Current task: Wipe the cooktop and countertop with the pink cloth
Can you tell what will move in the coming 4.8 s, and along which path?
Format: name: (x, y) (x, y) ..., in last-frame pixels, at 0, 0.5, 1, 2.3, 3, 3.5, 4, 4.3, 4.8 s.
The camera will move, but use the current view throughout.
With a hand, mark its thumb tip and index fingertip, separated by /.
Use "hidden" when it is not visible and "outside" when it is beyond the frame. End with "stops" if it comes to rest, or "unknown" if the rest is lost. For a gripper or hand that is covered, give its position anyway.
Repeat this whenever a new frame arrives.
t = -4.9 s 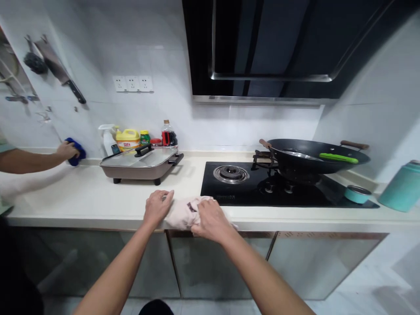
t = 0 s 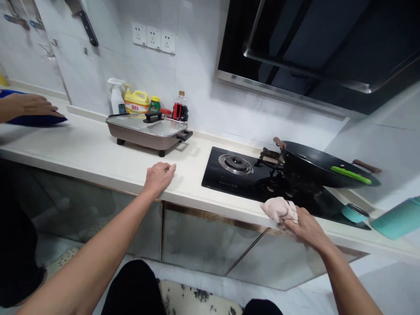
pink cloth with purple print: (281, 211) (252, 198) (227, 190) (316, 204) (331, 215) (342, 216) (311, 209) (297, 206) (260, 199)
right hand: (288, 218)/(287, 215) (246, 207)/(253, 201) (194, 197)/(204, 188) (275, 203)/(283, 199) (293, 217)/(300, 210) (321, 221)/(323, 216) (284, 212)/(292, 207) (263, 209)/(274, 204) (225, 205)/(236, 196)

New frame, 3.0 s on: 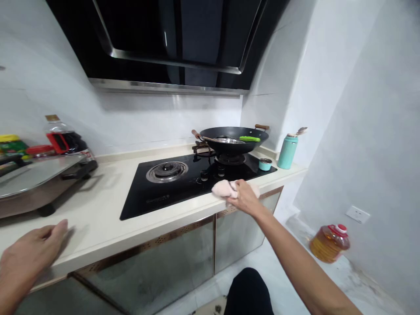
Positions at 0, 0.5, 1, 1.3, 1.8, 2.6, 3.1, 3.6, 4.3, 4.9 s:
pink cloth with purple print: (227, 190) (247, 181) (218, 191) (200, 199) (162, 215) (145, 228) (149, 228) (151, 227) (130, 231) (122, 228)
right hand: (227, 198)/(231, 189) (248, 187)/(249, 182) (219, 198)/(224, 190) (200, 207)/(208, 196) (158, 230)/(169, 212) (133, 245)/(133, 221) (241, 166)/(236, 172) (241, 168)/(235, 174) (246, 178)/(243, 178) (245, 177)/(243, 178)

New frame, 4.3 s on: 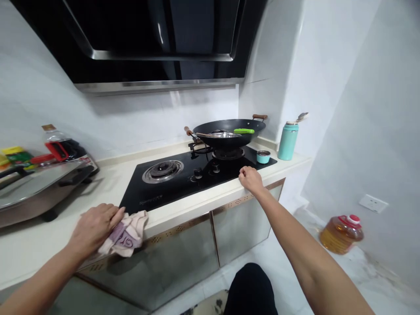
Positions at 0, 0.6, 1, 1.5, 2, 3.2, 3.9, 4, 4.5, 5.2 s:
pink cloth with purple print: (122, 234) (113, 233) stops
left hand: (125, 210)/(119, 220) (220, 189)/(224, 190) (227, 180)/(227, 184) (222, 181)/(225, 187) (216, 182)/(220, 189) (211, 182)/(216, 191) (237, 198)/(228, 187) stops

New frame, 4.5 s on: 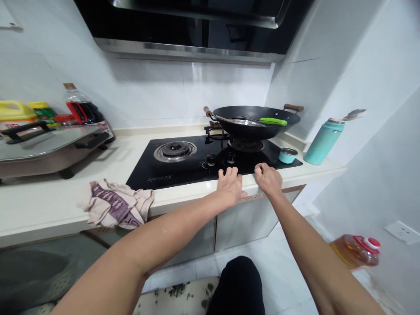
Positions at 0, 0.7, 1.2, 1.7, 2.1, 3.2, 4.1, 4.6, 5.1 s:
left hand: (247, 193)/(240, 182) (249, 196)/(240, 180) (243, 192)/(236, 182) (245, 196)/(239, 180) (238, 184)/(235, 179) (207, 183)/(207, 187) (206, 181)/(207, 186) (221, 212)/(223, 208) (170, 222)/(174, 220)
right hand: (257, 167)/(255, 169) (257, 167)/(256, 169) (257, 166)/(254, 168) (257, 167)/(255, 169) (257, 167)/(254, 169) (269, 159)/(258, 162) (260, 168)/(253, 169) (237, 193)/(231, 190) (213, 209)/(211, 203)

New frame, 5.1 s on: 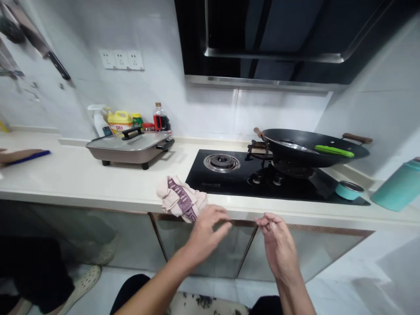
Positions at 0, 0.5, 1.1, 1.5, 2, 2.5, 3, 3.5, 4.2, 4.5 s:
pink cloth with purple print: (181, 199) (165, 194) (144, 190) (144, 192) (145, 192) (143, 191) (144, 190) (147, 189) (146, 187) (150, 189)
left hand: (228, 222)/(230, 221) (177, 189)/(177, 189) (164, 183)/(165, 184) (165, 183)/(166, 184) (164, 183)/(166, 184) (164, 182)/(166, 183) (163, 182)/(165, 183) (162, 182)/(163, 184) (170, 192)/(169, 186) (149, 188)/(142, 182)
right hand: (271, 221)/(266, 216) (258, 202)/(257, 206) (237, 191)/(236, 192) (210, 191)/(208, 189) (199, 194)/(199, 189) (213, 195)/(211, 192) (228, 190)/(230, 191) (232, 187)/(232, 190) (239, 180)/(235, 192) (241, 180)/(236, 191)

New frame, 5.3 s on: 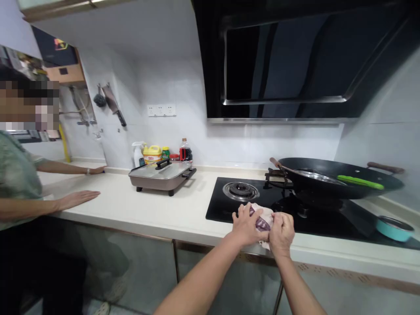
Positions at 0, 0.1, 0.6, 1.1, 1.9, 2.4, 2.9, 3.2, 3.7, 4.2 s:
pink cloth with purple print: (261, 222) (259, 222) (203, 216) (181, 223) (214, 236) (239, 221) (250, 213) (198, 217) (192, 226) (273, 236)
left hand: (271, 237)/(263, 212) (268, 238)/(261, 217) (196, 221)/(194, 209) (179, 221)/(178, 215) (210, 244)/(212, 220) (173, 213)/(174, 211) (177, 212)/(177, 209) (175, 208)/(178, 208) (172, 206)/(173, 209) (172, 202)/(169, 206)
right hand: (279, 213)/(272, 217) (277, 214)/(271, 217) (274, 214)/(268, 217) (271, 214)/(266, 217) (214, 254)/(214, 224) (246, 226)/(247, 218) (243, 215)/(252, 207) (196, 224)/(200, 213) (193, 236)/(200, 223) (287, 243)/(286, 238)

